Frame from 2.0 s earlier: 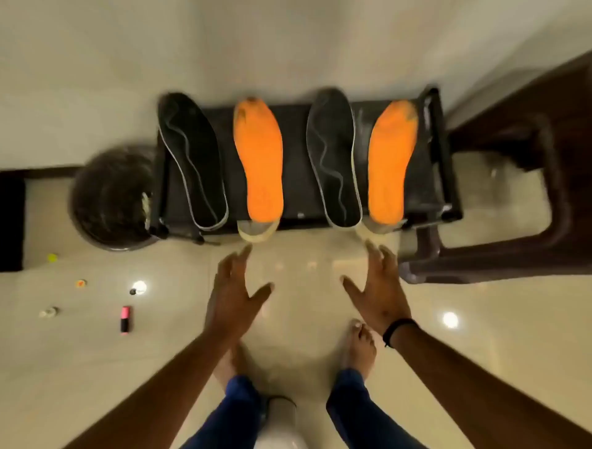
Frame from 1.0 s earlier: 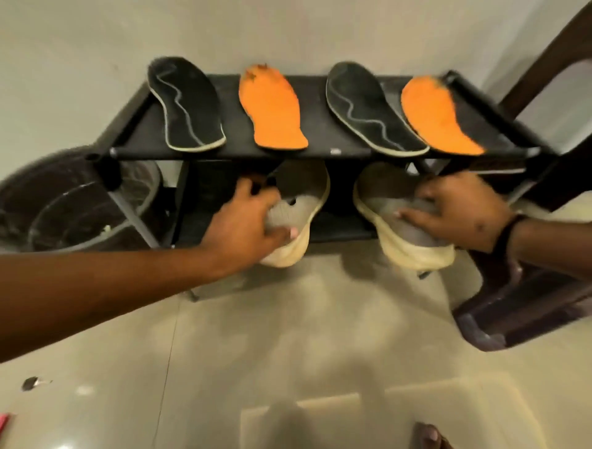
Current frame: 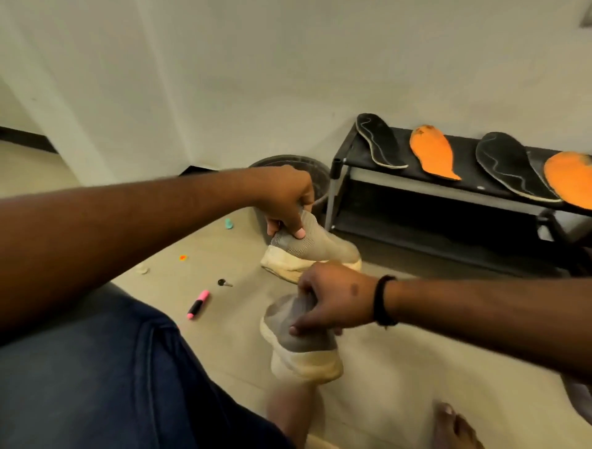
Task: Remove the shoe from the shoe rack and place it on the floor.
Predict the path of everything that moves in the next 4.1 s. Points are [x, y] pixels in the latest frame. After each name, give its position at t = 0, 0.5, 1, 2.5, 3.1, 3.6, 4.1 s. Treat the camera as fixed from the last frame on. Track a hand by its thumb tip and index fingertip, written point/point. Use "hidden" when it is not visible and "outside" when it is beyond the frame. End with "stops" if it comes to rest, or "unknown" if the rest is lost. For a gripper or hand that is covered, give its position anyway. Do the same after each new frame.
grey slip-on shoe: [310, 250] [272, 270] [311, 303] [307, 316] stops
grey slip-on shoe: [301, 341] [250, 331] [263, 312] stops
black insole with wavy line: [380, 141] [380, 141] [380, 141] [380, 141] [380, 141] [385, 141] [429, 94]
black insole with wavy line: [512, 168] [512, 168] [512, 168] [512, 168] [512, 168] [506, 167] [510, 145]
left hand: [303, 237]/[302, 223] [270, 255]/[266, 246] [316, 285]/[308, 273] [436, 243]/[422, 234] [453, 130]/[452, 132] [394, 161]/[367, 136] [431, 94]/[423, 114]
right hand: [289, 326]/[303, 313] [250, 332]/[251, 324] [344, 330]/[342, 344] [449, 240]/[449, 249] [537, 148]/[542, 153] [523, 165]/[523, 157] [526, 153]/[525, 134]

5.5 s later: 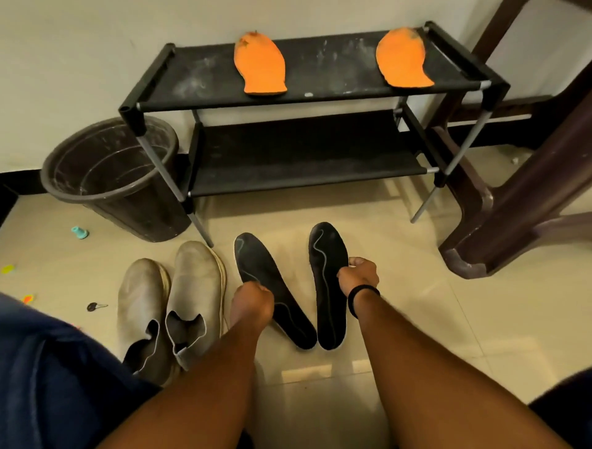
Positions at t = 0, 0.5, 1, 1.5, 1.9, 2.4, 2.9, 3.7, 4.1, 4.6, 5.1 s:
black insole with wavy line: [328, 283] [322, 282] [311, 275] [309, 274] [310, 274] [317, 278] [320, 268] stops
orange insole: [261, 64] [261, 64] [261, 64] [261, 64] [261, 64] [261, 64] [261, 64] [265, 49] [353, 95] [373, 252] [369, 262]
orange insole: [402, 58] [402, 58] [402, 58] [402, 58] [402, 58] [402, 58] [402, 58] [402, 59] [420, 114] [349, 299] [366, 300]
left hand: [261, 291]/[265, 294] [287, 303]/[250, 291] [258, 301]/[250, 284] [248, 300]/[240, 285] [255, 299]/[244, 287] [260, 297]/[247, 289] [284, 143]/[275, 135] [266, 71]/[263, 60] [350, 93]/[328, 84] [369, 264]/[368, 269] [372, 269]/[370, 282]
right hand: [344, 273]/[348, 263] [326, 295]/[335, 277] [316, 297]/[317, 281] [315, 301]/[316, 284] [305, 297]/[317, 288] [323, 303]/[334, 285] [310, 134]/[307, 142] [426, 71]/[419, 56] [411, 167]/[429, 147] [361, 301]/[357, 293] [370, 288]/[371, 288]

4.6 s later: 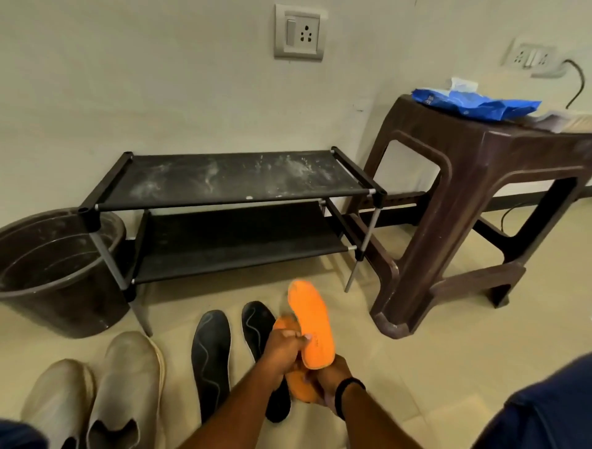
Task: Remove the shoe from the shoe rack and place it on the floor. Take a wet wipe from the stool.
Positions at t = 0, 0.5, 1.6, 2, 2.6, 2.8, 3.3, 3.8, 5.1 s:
orange insole: [312, 324] [311, 334] [340, 305] [355, 336] [343, 304] stops
orange insole: [296, 375] [311, 373] [309, 317] stops
left hand: [309, 336]/[309, 341] [313, 341]/[313, 354] [351, 331]/[341, 340] [354, 358]/[349, 369] [336, 325]/[337, 324] [336, 259]/[343, 263] [443, 76]/[451, 71] [458, 99]/[455, 101] [456, 103]/[449, 107]
right hand: [306, 374]/[302, 367] [313, 360]/[315, 361] [359, 305]/[353, 303] [371, 341]/[369, 337] [363, 345]/[358, 336] [349, 273]/[355, 275] [456, 77]/[447, 74] [475, 94]/[475, 95] [496, 54]/[487, 57]

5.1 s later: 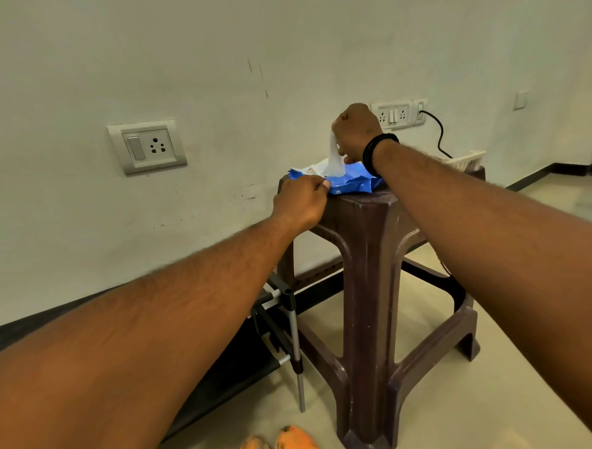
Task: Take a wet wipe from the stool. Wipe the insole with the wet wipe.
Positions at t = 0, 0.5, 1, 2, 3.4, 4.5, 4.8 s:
white wet wipe: [335, 156] [331, 145] [337, 124] [171, 274] outside outside outside
left hand: [325, 179]/[324, 182] [323, 171]/[319, 181] [326, 175]/[318, 185] [107, 179]/[131, 189] outside outside outside
right hand: [343, 128]/[337, 132] [343, 96]/[332, 98] [365, 63]/[357, 65] [144, 149]/[141, 157] outside outside outside

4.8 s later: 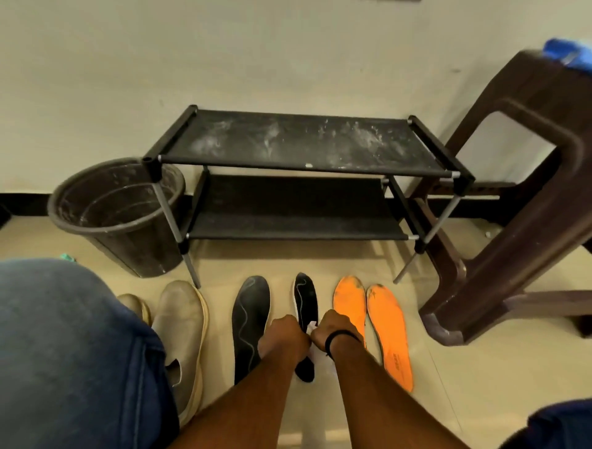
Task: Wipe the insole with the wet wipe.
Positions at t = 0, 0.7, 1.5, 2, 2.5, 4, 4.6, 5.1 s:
black insole with wavy line: [305, 319] [302, 108] [288, 149] [286, 151] [295, 154] [263, 148] stops
white wet wipe: [313, 331] [344, 114] [375, 127] [355, 116] [370, 130] [339, 148] stops
left hand: [301, 333]/[293, 332] [331, 17]/[301, 44] [326, 133]/[325, 127] [328, 106]/[326, 109] [338, 141]/[331, 126] [333, 155]/[326, 146] stops
right hand: [312, 323]/[319, 329] [330, 79]/[352, 77] [373, 115]/[362, 108] [352, 106]/[339, 96] [357, 105]/[350, 108] [349, 150]/[346, 152] stops

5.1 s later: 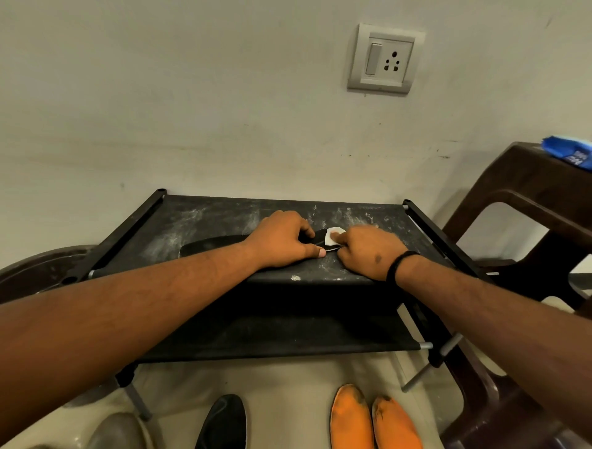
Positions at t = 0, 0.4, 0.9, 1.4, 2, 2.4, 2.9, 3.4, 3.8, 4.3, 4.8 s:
black insole with wavy line: [240, 241] [241, 241] [240, 240] [238, 240] [286, 239] stops
white wet wipe: [334, 236] [334, 240] [339, 235] [329, 245] [332, 241] [322, 248] [334, 237] [323, 248] [307, 247] [318, 233] [306, 246]
left hand: [325, 252]/[316, 236] [325, 251]/[317, 237] [325, 252]/[315, 238] [325, 252]/[315, 240] [307, 246]/[302, 238] stops
right hand: [339, 245]/[334, 243] [342, 242]/[342, 245] [345, 243]/[338, 243] [341, 252]/[329, 251] [340, 247]/[328, 245] [337, 248]/[323, 247] [348, 243]/[342, 241] [335, 250]/[328, 250] [329, 245]/[315, 246] [334, 238]/[326, 233] [330, 244]/[320, 246]

